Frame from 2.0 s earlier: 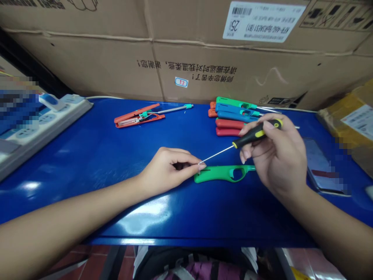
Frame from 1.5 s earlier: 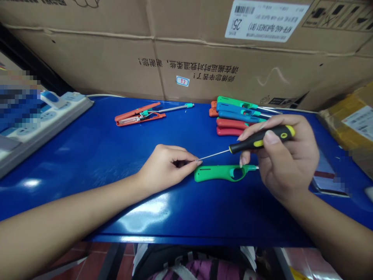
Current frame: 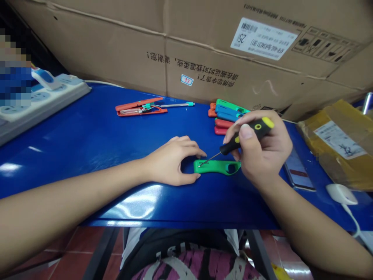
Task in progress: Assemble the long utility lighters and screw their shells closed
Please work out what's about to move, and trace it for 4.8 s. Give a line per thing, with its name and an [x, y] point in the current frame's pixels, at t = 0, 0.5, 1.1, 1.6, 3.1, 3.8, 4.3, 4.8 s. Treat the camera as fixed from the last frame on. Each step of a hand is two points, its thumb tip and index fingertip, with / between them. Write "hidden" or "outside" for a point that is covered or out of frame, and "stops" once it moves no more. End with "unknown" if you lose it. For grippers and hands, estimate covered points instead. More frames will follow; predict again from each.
black and yellow screwdriver: [237, 142] [234, 144] [231, 143] [230, 151] [236, 147] [232, 146] [234, 150] [233, 145]
right hand: [241, 126]/[239, 127] [237, 133]/[234, 130] [221, 142]/[234, 113] [226, 155]/[224, 130] [217, 150]/[223, 134] [218, 151]/[223, 122] [227, 150]/[227, 142] [238, 146]/[224, 123]

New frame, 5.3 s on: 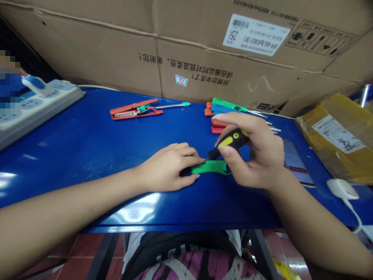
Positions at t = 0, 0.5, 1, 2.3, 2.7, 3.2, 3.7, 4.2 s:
black and yellow screwdriver: [224, 145] [226, 150] [221, 149] [221, 145] [223, 147] [221, 149] [221, 151] [218, 154]
green utility lighter: [216, 167] [214, 168] [215, 167] [216, 167] [216, 167] [216, 167] [209, 169] [201, 169]
right hand: [220, 150]/[215, 124] [209, 153]/[212, 132] [217, 158]/[207, 125] [226, 151]/[209, 123] [228, 155]/[210, 127] [221, 155]/[209, 134] [209, 161]/[206, 135] [207, 166]/[204, 138]

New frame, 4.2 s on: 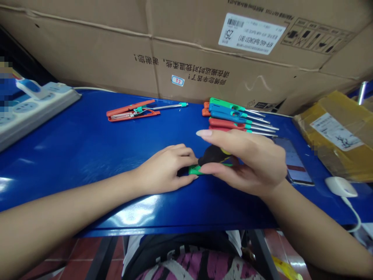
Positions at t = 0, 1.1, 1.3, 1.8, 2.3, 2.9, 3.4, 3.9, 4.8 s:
black and yellow screwdriver: [213, 156] [247, 172] [215, 147] [213, 158] [234, 118] [236, 144] [235, 141] [233, 141] [239, 132]
green utility lighter: [198, 170] [210, 166] [208, 162] [203, 151] [224, 109] [245, 112] stops
red utility lighter: [233, 130] [233, 130] [233, 130] [233, 130] [233, 130] [227, 148] [227, 140] [226, 139] [232, 130]
orange lighter shell half: [130, 107] [130, 107] [130, 107] [130, 107] [130, 107] [139, 104] [143, 116] [138, 152] hidden
orange lighter shell half: [134, 117] [134, 117] [134, 117] [134, 117] [134, 117] [138, 110] [146, 120] [143, 160] hidden
metal nozzle tube with teal tip and wire: [169, 107] [169, 107] [169, 107] [169, 107] [169, 107] [167, 100] [172, 105] [174, 135] hidden
left hand: [196, 175]/[198, 170] [196, 175]/[203, 163] [194, 170]/[200, 159] [194, 161]/[197, 148] [162, 127]/[162, 114] [144, 115]/[135, 104] [138, 126]/[134, 124] [120, 158]/[135, 150] unknown
right hand: [202, 167]/[197, 139] [222, 176]/[212, 164] [220, 151]/[199, 138] [215, 157]/[203, 147] [231, 117]/[224, 109] [233, 149]/[232, 143] [235, 146]/[232, 143] [235, 144]/[233, 142] [238, 135]/[236, 132]

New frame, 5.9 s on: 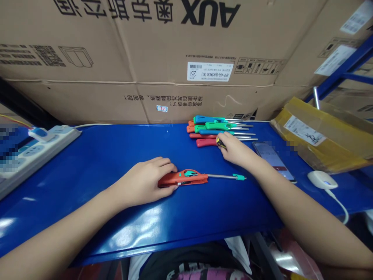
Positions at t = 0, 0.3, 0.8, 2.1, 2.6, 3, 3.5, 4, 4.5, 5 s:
black and yellow screwdriver: [222, 145] [216, 157] [211, 153] [204, 153] stops
orange lighter shell half: [178, 177] [181, 176] [184, 166] [183, 163] [183, 163] [183, 163] [183, 163] [183, 163] [183, 160] [181, 158]
metal nozzle tube with teal tip and wire: [223, 177] [226, 174] [214, 174] [197, 177] [196, 180] [198, 180] [209, 174] [202, 180] [216, 175] [210, 166]
teal lighter trigger: [189, 173] [192, 172] [193, 178] [193, 168] [193, 166] [193, 168] [193, 168] [198, 168] stops
clear lighter fuel tank: hidden hidden [177, 185] [181, 180] [181, 180] [180, 179] [178, 176] [179, 176] [181, 170] [181, 170]
left hand: [173, 185]/[175, 177] [178, 186]/[180, 176] [175, 165]/[177, 169] [183, 183]/[180, 181] [185, 184]/[181, 182] [183, 184]/[182, 180] [178, 176]/[178, 175] [181, 192]/[175, 185] [178, 172]/[181, 160] [182, 187]/[182, 171]
right hand: [221, 146]/[216, 145] [213, 159]/[208, 157] [204, 160]/[200, 156] [199, 179]/[198, 177] [195, 182]/[199, 182] [195, 181]/[201, 185] [201, 177]/[203, 175] [202, 168]/[203, 166] [213, 178]/[212, 176] [211, 166]/[213, 169]

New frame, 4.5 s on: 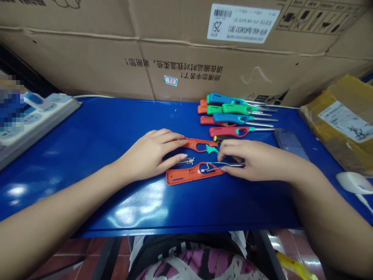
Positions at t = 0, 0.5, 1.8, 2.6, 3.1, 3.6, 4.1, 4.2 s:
orange lighter shell half: [194, 173] [194, 169] [197, 176] [192, 166] stops
metal nozzle tube with teal tip and wire: [228, 164] [222, 153] [208, 150] stops
teal lighter trigger: [211, 149] [211, 149] [211, 141] [204, 161] [203, 161] stops
left hand: [185, 157]/[189, 144] [189, 174]/[190, 157] [189, 183]/[194, 174] [184, 172]/[188, 167] stops
right hand: [225, 167]/[224, 165] [224, 154]/[226, 157] [221, 143]/[219, 144] [214, 164]/[216, 166] [213, 165]/[216, 167] stops

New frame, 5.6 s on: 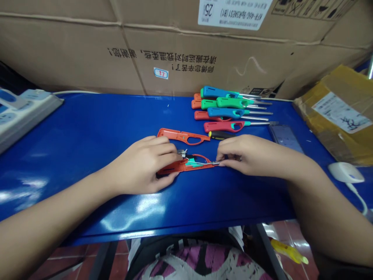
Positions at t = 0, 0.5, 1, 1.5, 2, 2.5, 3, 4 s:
metal nozzle tube with teal tip and wire: [218, 162] [221, 160] [211, 162] [210, 164] [210, 161] [207, 165] [204, 167] [202, 167]
left hand: [176, 171]/[181, 163] [177, 172]/[178, 163] [183, 167]/[189, 157] [183, 167]/[190, 159] [181, 166]/[189, 160] [180, 164]/[189, 159] [181, 164]/[187, 161] [181, 163]/[185, 160]
right hand: [224, 162]/[223, 167] [220, 163]/[219, 163] [210, 165]/[209, 166] [209, 168]/[210, 168] [210, 163]/[210, 167] [211, 168]/[205, 172] [203, 163]/[204, 167] [203, 164]/[202, 166]

